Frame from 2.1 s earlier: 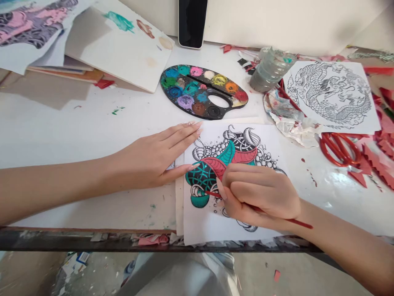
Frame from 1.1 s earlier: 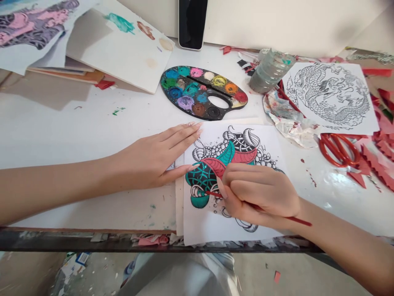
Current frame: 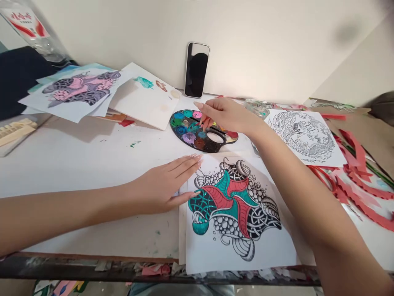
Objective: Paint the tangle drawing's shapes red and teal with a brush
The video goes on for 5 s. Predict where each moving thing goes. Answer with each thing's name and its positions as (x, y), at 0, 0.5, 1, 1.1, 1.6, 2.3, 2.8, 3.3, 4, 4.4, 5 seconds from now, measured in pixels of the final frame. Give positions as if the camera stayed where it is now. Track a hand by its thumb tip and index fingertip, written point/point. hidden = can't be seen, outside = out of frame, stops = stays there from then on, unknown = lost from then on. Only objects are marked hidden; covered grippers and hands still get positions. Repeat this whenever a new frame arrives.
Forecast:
thin red paintbrush: (215, 115) (213, 117) (211, 118) (211, 118) (225, 111) (247, 229) (246, 245) (246, 244) (247, 245) (248, 242) (252, 225)
right hand: (189, 105)/(206, 123) (194, 101)/(203, 123) (196, 100)/(203, 125) (197, 99)/(204, 125) (211, 90)/(214, 115) (220, 229)/(237, 242) (211, 229)/(230, 245) (212, 224)/(231, 246) (213, 224)/(233, 249) (216, 220)/(235, 247) (217, 208)/(232, 234)

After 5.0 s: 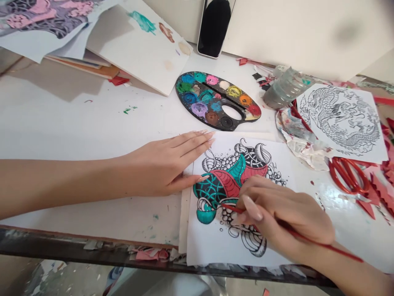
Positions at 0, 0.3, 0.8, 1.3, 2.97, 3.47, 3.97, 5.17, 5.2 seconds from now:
thin red paintbrush: (283, 229) (300, 205) (329, 56) (233, 82) (331, 97) (340, 91) hidden (277, 243) (281, 250)
left hand: (197, 178)/(211, 144) (198, 179)/(211, 144) (198, 178)/(211, 144) (199, 179)/(211, 144) (193, 178)/(214, 142) (195, 178)/(210, 144) (203, 180)/(210, 141) (205, 174)/(212, 136) (205, 175)/(212, 136)
right hand: (233, 200)/(249, 233) (242, 180)/(252, 215) outside/(279, 86) (205, 69)/(217, 98) (329, 92)/(318, 108) (356, 39)/(321, 101) unknown

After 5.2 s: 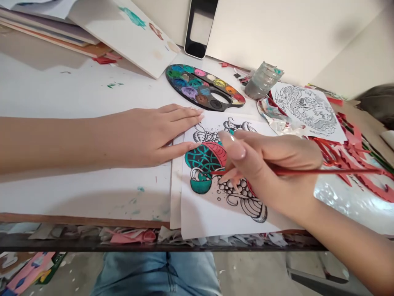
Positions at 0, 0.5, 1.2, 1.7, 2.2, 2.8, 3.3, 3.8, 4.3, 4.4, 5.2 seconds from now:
thin red paintbrush: (286, 172) (271, 191) (263, 185) (262, 184) (263, 177) (262, 178) (260, 180) (260, 180) (261, 178) (259, 180) (263, 176)
right hand: (212, 141)/(251, 188) (217, 157)/(272, 195) (214, 158)/(256, 192) (208, 163)/(252, 194) (216, 153)/(229, 190) (218, 153)/(250, 192) (217, 151)/(245, 192) (218, 154)/(244, 192) (218, 153)/(245, 193) (214, 154)/(242, 192) (218, 152)/(237, 188)

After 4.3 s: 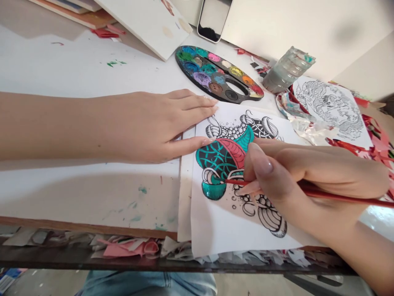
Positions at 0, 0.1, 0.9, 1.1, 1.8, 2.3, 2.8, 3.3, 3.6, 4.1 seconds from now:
thin red paintbrush: (305, 192) (302, 194) (306, 188) (306, 189) (311, 190) hidden (318, 194) (322, 196) (325, 196) hidden
right hand: (244, 153)/(272, 205) (238, 155)/(268, 204) (242, 152)/(261, 197) (243, 154)/(256, 198) (246, 152)/(260, 201) (212, 162)/(259, 197) (246, 149)/(279, 207) (242, 154)/(273, 207) (244, 154)/(276, 207) unknown

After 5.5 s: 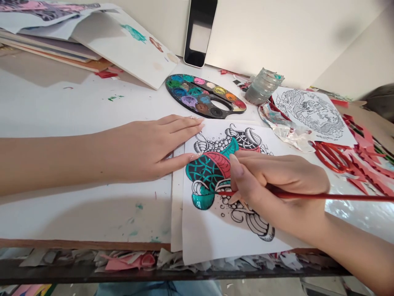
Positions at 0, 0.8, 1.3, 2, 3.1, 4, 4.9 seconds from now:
thin red paintbrush: (286, 196) (293, 201) (277, 198) (275, 202) (272, 197) (278, 193) (276, 198)
right hand: (223, 164)/(263, 205) (215, 186)/(274, 208) (215, 175)/(269, 204) (214, 179)/(270, 206) (220, 175)/(271, 198) (222, 168)/(279, 199) (222, 173)/(282, 198)

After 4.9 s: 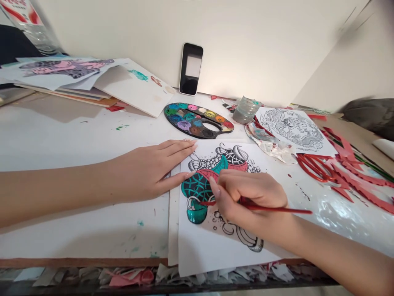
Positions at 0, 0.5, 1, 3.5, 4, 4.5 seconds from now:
thin red paintbrush: (252, 207) (253, 212) (252, 211) (252, 200) (252, 195) (252, 195)
right hand: (210, 188)/(257, 207) (210, 192)/(257, 210) (208, 193)/(254, 212) (207, 192)/(258, 207) (202, 189)/(250, 198) (201, 189)/(252, 202)

